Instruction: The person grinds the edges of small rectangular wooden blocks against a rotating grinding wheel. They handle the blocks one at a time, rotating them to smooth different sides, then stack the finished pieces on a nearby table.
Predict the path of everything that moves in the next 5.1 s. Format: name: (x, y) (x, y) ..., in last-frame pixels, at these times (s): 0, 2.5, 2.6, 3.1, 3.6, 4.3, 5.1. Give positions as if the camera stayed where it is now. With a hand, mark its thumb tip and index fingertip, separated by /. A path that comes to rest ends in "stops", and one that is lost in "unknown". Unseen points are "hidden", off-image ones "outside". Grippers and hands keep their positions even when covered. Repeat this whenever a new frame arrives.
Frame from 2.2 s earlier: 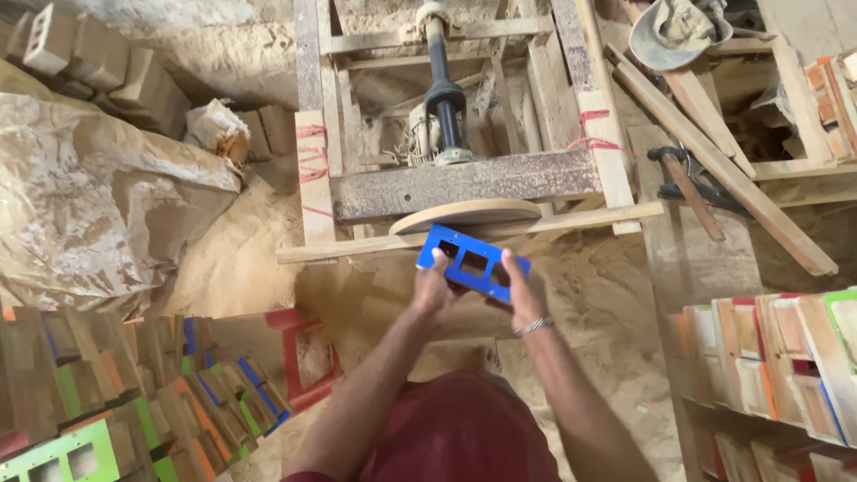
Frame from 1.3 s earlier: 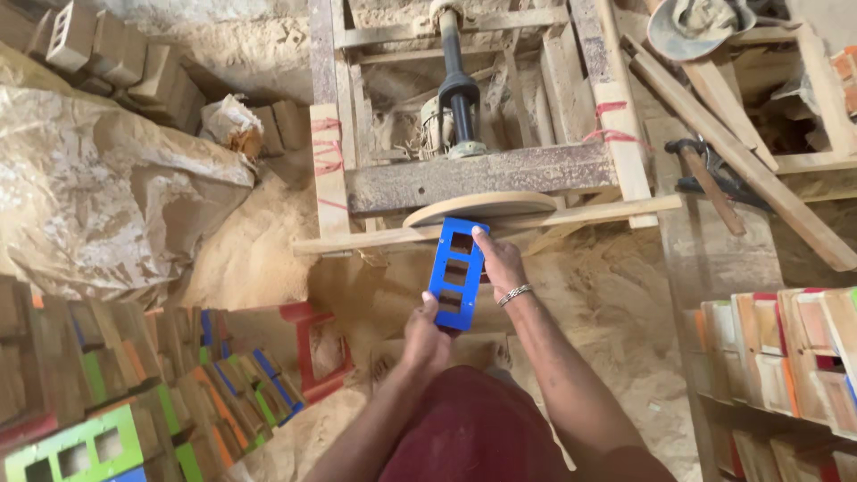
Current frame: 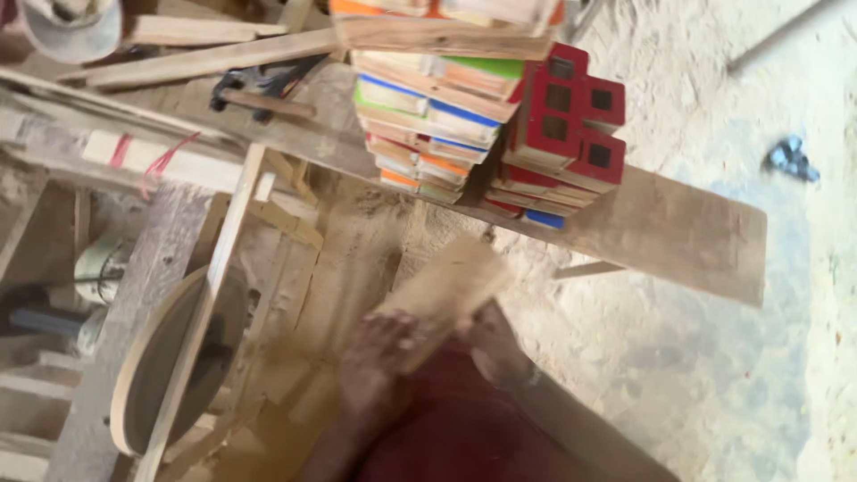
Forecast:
blue-faced wooden block with three square holes: (439, 297) (538, 14) hidden hidden hidden hidden hidden
blue-faced wooden block with three square holes: outside outside outside outside outside (339, 355) (292, 313)
left hand: (407, 349)/(403, 344) (364, 389)/(363, 385) (354, 407)/(341, 412) outside outside (346, 382)/(341, 380) (300, 323)/(304, 324)
right hand: (463, 322)/(458, 274) (380, 277)/(378, 280) (353, 279)/(353, 277) (362, 318)/(365, 307) (427, 399)/(408, 404) (348, 309)/(348, 317) (287, 261)/(314, 275)

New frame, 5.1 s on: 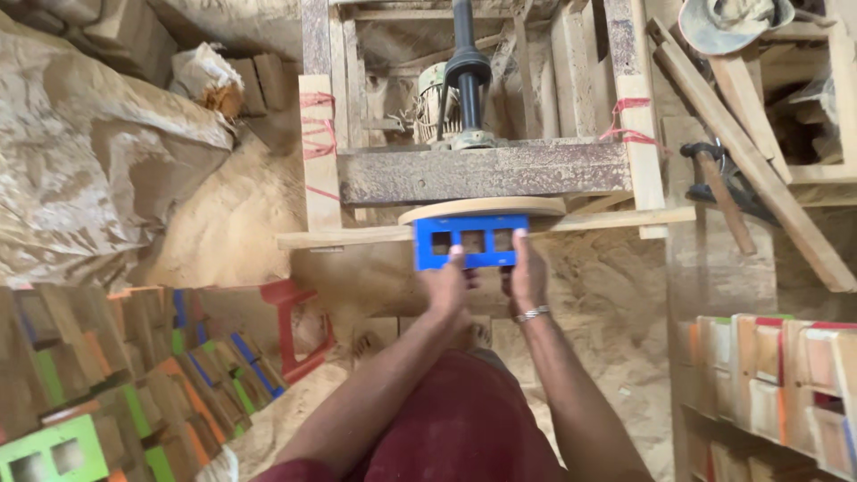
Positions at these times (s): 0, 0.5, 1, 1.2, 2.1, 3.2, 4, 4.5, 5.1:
blue-faced wooden block with three square holes: (471, 241) (553, 262) (473, 285) (465, 271) (504, 305) (510, 230) (478, 288) (499, 269) (520, 311)
left hand: (460, 246)/(456, 248) (529, 278)/(516, 275) (461, 269)/(465, 268) (447, 248)/(452, 261) (484, 290)/(486, 270) (495, 237)/(472, 240) (460, 278)/(470, 283) (485, 255)/(491, 265) (493, 283)/(497, 273)
right hand: (526, 229)/(511, 255) (596, 254)/(591, 258) (484, 268)/(474, 272) (475, 250)/(457, 261) (518, 284)/(507, 270) (557, 222)/(545, 248) (496, 266)/(487, 277) (515, 248)/(502, 256) (530, 285)/(529, 281)

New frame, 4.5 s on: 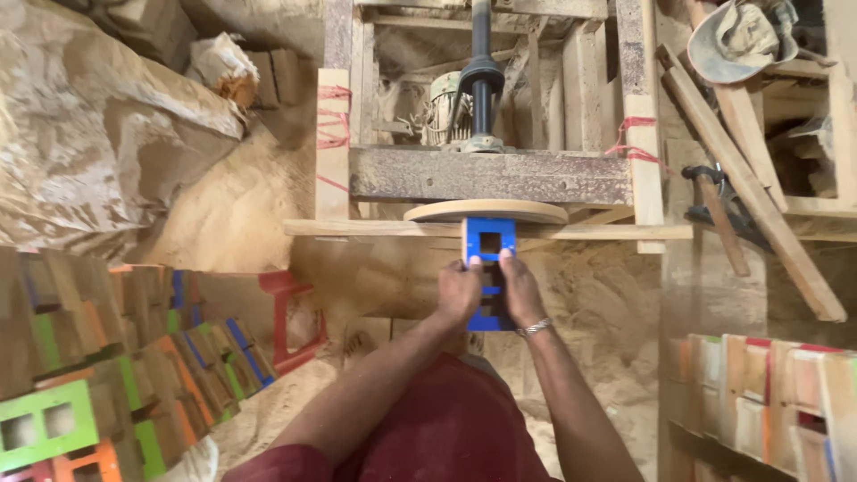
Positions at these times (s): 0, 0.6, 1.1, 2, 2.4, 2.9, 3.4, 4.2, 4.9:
blue-faced wooden block with three square holes: (489, 273) (506, 315) (483, 251) (471, 274) (472, 289) (448, 270) (471, 312) (460, 252) (461, 322)
left hand: (475, 258)/(481, 269) (481, 286)/(486, 277) (444, 240)/(458, 237) (453, 245)/(463, 249) (457, 294)/(458, 293) (411, 277)/(431, 286) (435, 309)/(435, 290) (469, 236)/(482, 239) (455, 313)/(457, 282)
right hand: (505, 254)/(492, 262) (518, 290)/(517, 288) (528, 247)/(503, 256) (511, 307)/(478, 311) (505, 261)/(487, 259) (483, 237)/(473, 254) (513, 303)/(504, 296) (510, 278)/(490, 280) (472, 303)/(477, 284)

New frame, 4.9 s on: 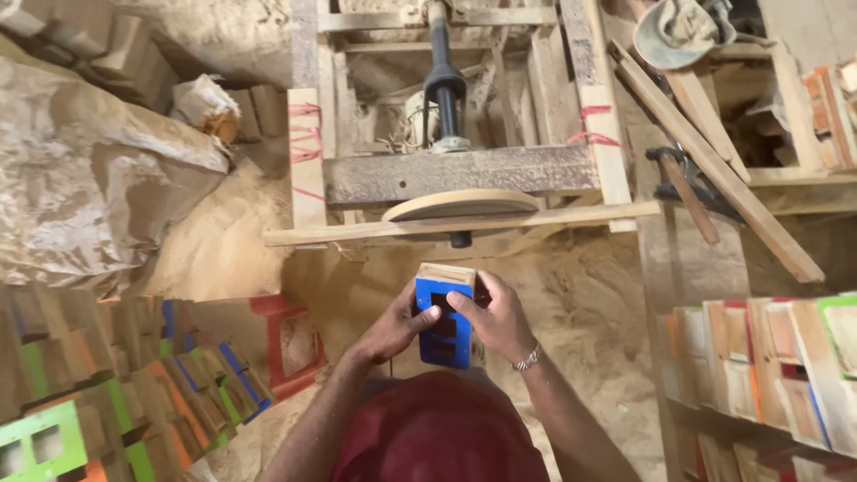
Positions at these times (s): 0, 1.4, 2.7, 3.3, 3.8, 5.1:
blue-faced wooden block with three square holes: (445, 319) (455, 312) (461, 286) (457, 232) (501, 209) outside
left hand: (439, 311)/(439, 281) (451, 300)/(449, 284) (429, 328)/(436, 313) (434, 239)/(443, 243) (489, 204)/(495, 213) (448, 352)/(441, 352)
right hand: (451, 298)/(456, 280) (482, 275)/(472, 278) (525, 286)/(493, 268) (501, 235)/(487, 239) (547, 204)/(531, 206) outside

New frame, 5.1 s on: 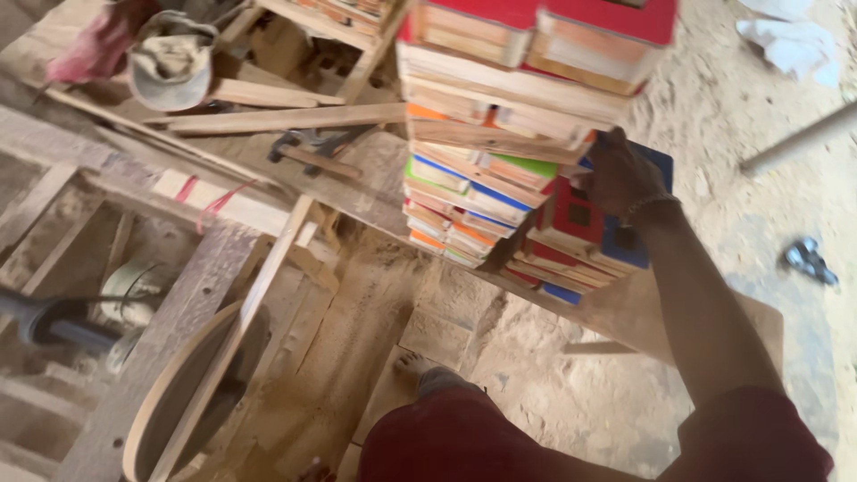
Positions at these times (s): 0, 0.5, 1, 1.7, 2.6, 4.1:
green-faced wooden block with three square holes: outside outside outside outside (257, 435) (289, 398)
left hand: (329, 428)/(332, 429) outside/(314, 468) outside outside (285, 419)/(283, 418) (303, 378)/(319, 374)
right hand: (575, 177)/(584, 140) (472, 339)/(467, 322) (373, 429)/(359, 412) (325, 464)/(310, 458) (290, 359)/(309, 383) (311, 346)/(325, 358)

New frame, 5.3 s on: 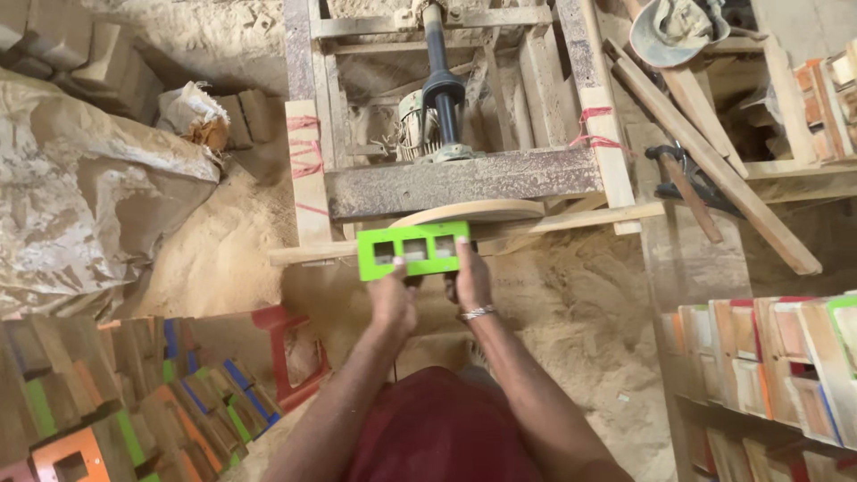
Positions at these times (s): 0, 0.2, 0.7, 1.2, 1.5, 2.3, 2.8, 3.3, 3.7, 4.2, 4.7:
green-faced wooden block with three square holes: (414, 249) (466, 238) (526, 286) (457, 276) (473, 270) (469, 277) (461, 261) (454, 302) (442, 268) (436, 310) (472, 244)
left hand: (405, 257)/(393, 239) (456, 246)/(437, 233) (496, 305)/(460, 285) (441, 267)/(448, 275) (459, 256)/(457, 266) (444, 274)/(450, 263) (437, 237)/(440, 233) (444, 285)/(443, 270) (411, 289)/(432, 291) (404, 308)/(405, 293) (440, 244)/(458, 239)
right hand: (467, 235)/(452, 261) (518, 226)/(499, 250) (556, 281)/(562, 278) (470, 260)/(460, 270) (487, 252)/(475, 265) (512, 258)/(502, 258) (501, 267)/(478, 272) (480, 259)/(466, 262) (464, 228)/(463, 251) (483, 290)/(473, 285) (503, 232)/(497, 243)

